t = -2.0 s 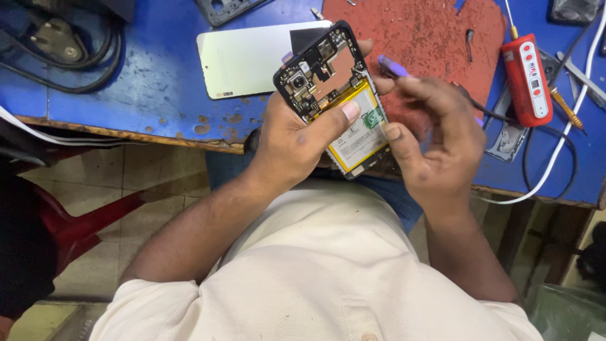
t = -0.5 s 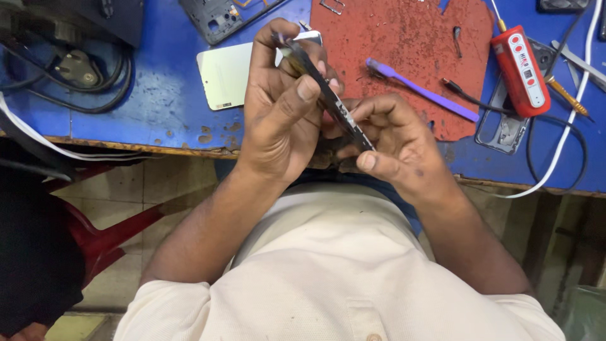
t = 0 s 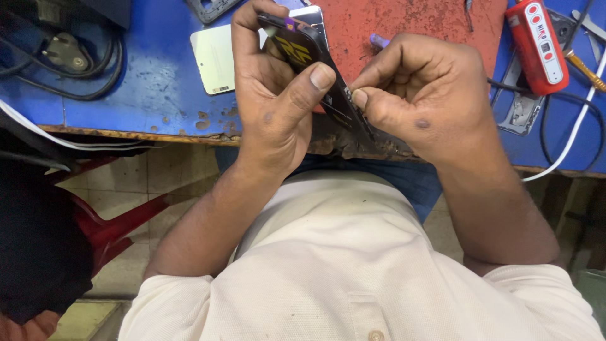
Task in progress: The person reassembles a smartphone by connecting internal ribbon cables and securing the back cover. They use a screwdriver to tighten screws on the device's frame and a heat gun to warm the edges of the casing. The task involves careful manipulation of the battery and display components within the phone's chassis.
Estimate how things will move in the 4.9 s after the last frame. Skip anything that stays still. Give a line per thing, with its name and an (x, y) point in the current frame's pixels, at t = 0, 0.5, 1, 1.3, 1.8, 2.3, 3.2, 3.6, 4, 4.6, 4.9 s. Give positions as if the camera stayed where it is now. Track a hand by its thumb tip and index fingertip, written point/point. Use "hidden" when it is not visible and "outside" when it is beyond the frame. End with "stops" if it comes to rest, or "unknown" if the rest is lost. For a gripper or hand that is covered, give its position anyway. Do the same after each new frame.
smartphone with exposed battery: (320, 81) (320, 81) (321, 82) (321, 82) (319, 83) (316, 81) (319, 80) (321, 79) (323, 82) (328, 45) (334, 55)
left hand: (326, 71)/(282, 22) (327, 69)/(279, 21) (329, 71)/(281, 22) (329, 74)/(281, 25) (332, 70)/(284, 25) (329, 70)/(285, 25) (332, 68)/(286, 20) (332, 69)/(287, 24) (335, 73)/(290, 28) (302, 10)/outside (295, 5)/outside
right hand: (359, 96)/(366, 93) (358, 98)/(366, 95) (356, 96)/(366, 95) (356, 97)/(366, 94) (356, 99)/(366, 98) (355, 96)/(366, 95) (356, 98)/(364, 89) (358, 97)/(365, 90) (360, 101)/(368, 95) (365, 87)/(367, 74) (366, 96)/(364, 84)

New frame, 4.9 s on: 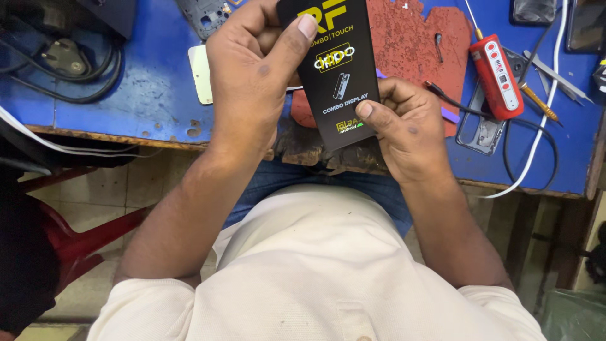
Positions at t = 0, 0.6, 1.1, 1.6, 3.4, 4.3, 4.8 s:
smartphone with exposed battery: (336, 68) (302, 81) (249, 75) (227, 83) (310, 103) (349, 92) (349, 93)
black phone housing frame: hidden hidden hidden hidden (416, 15) (354, 65) (355, 70)
red electric glue remover tool: (496, 78) (496, 78) (534, 74) (562, 123) (535, 121) stops
left hand: (307, 22)/(309, 16) (322, 91)/(302, 35) (270, 90)/(255, 41) (244, 98)/(237, 54) (315, 126)/(316, 73) (357, 105)/(370, 92) (359, 103)/(368, 78)
right hand: (363, 107)/(361, 96) (332, 147)/(347, 114) (522, 105)/(545, 79) (545, 128)/(560, 115) (420, 42)/(449, 12) (362, 103)/(362, 64) (363, 101)/(355, 66)

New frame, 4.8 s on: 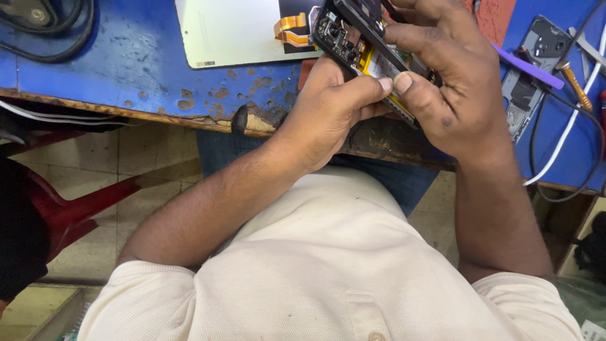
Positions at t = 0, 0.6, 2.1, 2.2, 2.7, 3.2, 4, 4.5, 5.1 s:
smartphone with exposed battery: (371, 66) (373, 66) (367, 67) (370, 67) (374, 63) (383, 55) (408, 47) (434, 63) (389, 32)
black phone housing frame: (386, 38) (389, 38) (378, 46) (382, 48) (393, 40) (383, 48) (408, 47) (437, 50) (391, 23)
left hand: (382, 79)/(394, 49) (386, 78)/(398, 54) (385, 81)/(394, 53) (383, 82)/(395, 62) (373, 96)/(391, 54) (380, 102)/(394, 61) outside (430, 40)/(446, 31) (378, 29)/(374, 13)
right hand: (393, 77)/(385, 33) (397, 77)/(386, 35) (388, 82)/(380, 38) (389, 82)/(384, 35) (400, 80)/(402, 27) (376, 106)/(372, 59) (418, 96)/(447, 19) (469, 64)/(508, 38) (421, 58)/(445, 47)

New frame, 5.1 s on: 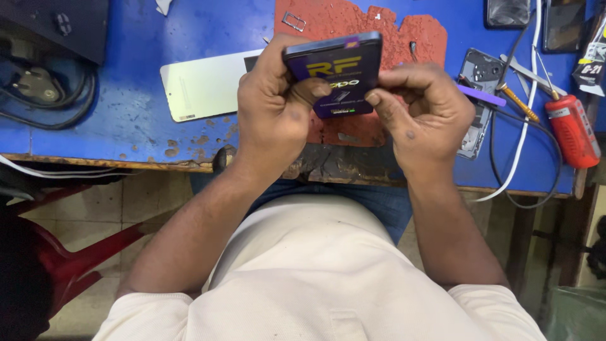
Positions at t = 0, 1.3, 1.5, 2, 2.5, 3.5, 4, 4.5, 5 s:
smartphone with exposed battery: (339, 78) (323, 90) (301, 66) (290, 59) (366, 60) (354, 90) (333, 70) (334, 52) (293, 81)
black phone housing frame: (339, 71) (325, 83) (303, 60) (293, 49) (366, 60) (354, 87) (334, 64) (334, 52) (296, 69)
left hand: (327, 78)/(321, 67) (321, 95)/(304, 72) (294, 72)/(272, 45) (276, 62)/(258, 41) (343, 97)/(307, 21) (351, 91)/(353, 82) (315, 67)/(304, 59) (261, 44)/(274, 30) (334, 102)/(330, 75)
right hand: (372, 94)/(388, 83) (343, 98)/(366, 79) (347, 104)/(380, 66) (370, 99)/(388, 82) (454, 37)/(468, 48) (379, 82)/(405, 78) (377, 84)/(399, 75) (389, 86)/(420, 73) (363, 116)/(372, 96)

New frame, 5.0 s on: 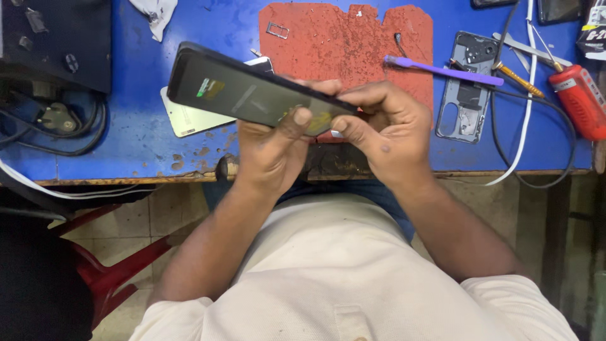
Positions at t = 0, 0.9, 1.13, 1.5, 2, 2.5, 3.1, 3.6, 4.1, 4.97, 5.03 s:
smartphone with exposed battery: (265, 95) (178, 111) (180, 99) (194, 104) (211, 99) (212, 99) (303, 93) (400, 67) (397, 68) (327, 108) (327, 108)
black phone housing frame: (267, 83) (177, 98) (180, 86) (194, 89) (211, 83) (214, 84) (302, 94) (384, 59) (377, 61) (299, 110) (299, 110)
SIM card tray: (277, 30) (289, 51) (292, 57) (298, 67) (309, 82) (301, 97) hidden hidden hidden hidden hidden
small silver metal plate: (337, 134) (337, 134) (337, 134) (337, 134) (337, 134) (337, 134) (337, 134) (337, 134) (294, 110) (231, 77) (232, 74)
left hand: (305, 112)/(299, 85) (234, 121)/(225, 101) (235, 109)/(229, 88) (254, 113)/(239, 91) (270, 113)/(256, 91) (275, 116)/(265, 96) (298, 95)/(294, 61) (294, 113)/(295, 82) (312, 129)/(311, 119) (200, 98)/(212, 86) (195, 99)/(211, 85)
right hand: (341, 121)/(348, 100) (284, 27)/(292, 16) (281, 18)/(292, 17) (303, 71)/(326, 50) (316, 86)/(343, 64) (306, 103)/(317, 88) (352, 148)/(364, 78) (412, 114)/(444, 69) (408, 116)/(443, 71) (433, 95)/(434, 77) (477, 85)/(475, 70)

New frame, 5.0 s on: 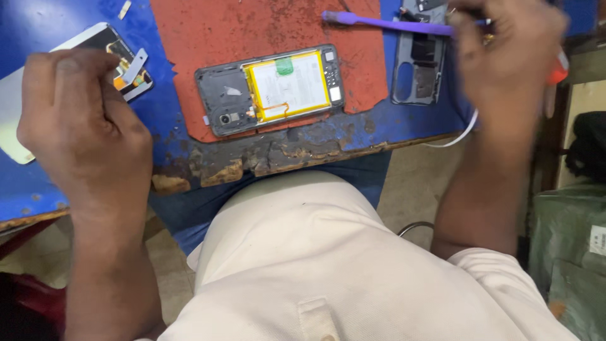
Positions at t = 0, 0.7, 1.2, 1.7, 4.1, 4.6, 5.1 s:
gold precision screwdriver: hidden hidden outside outside (259, 104) (255, 115) (265, 96)
small silver metal plate: (134, 66) hidden hidden (133, 82) hidden hidden hidden
right hand: (447, 37)/(444, 20) outside outside outside (267, 105)/(278, 78) (263, 104)/(271, 84) (265, 98)/(272, 78)

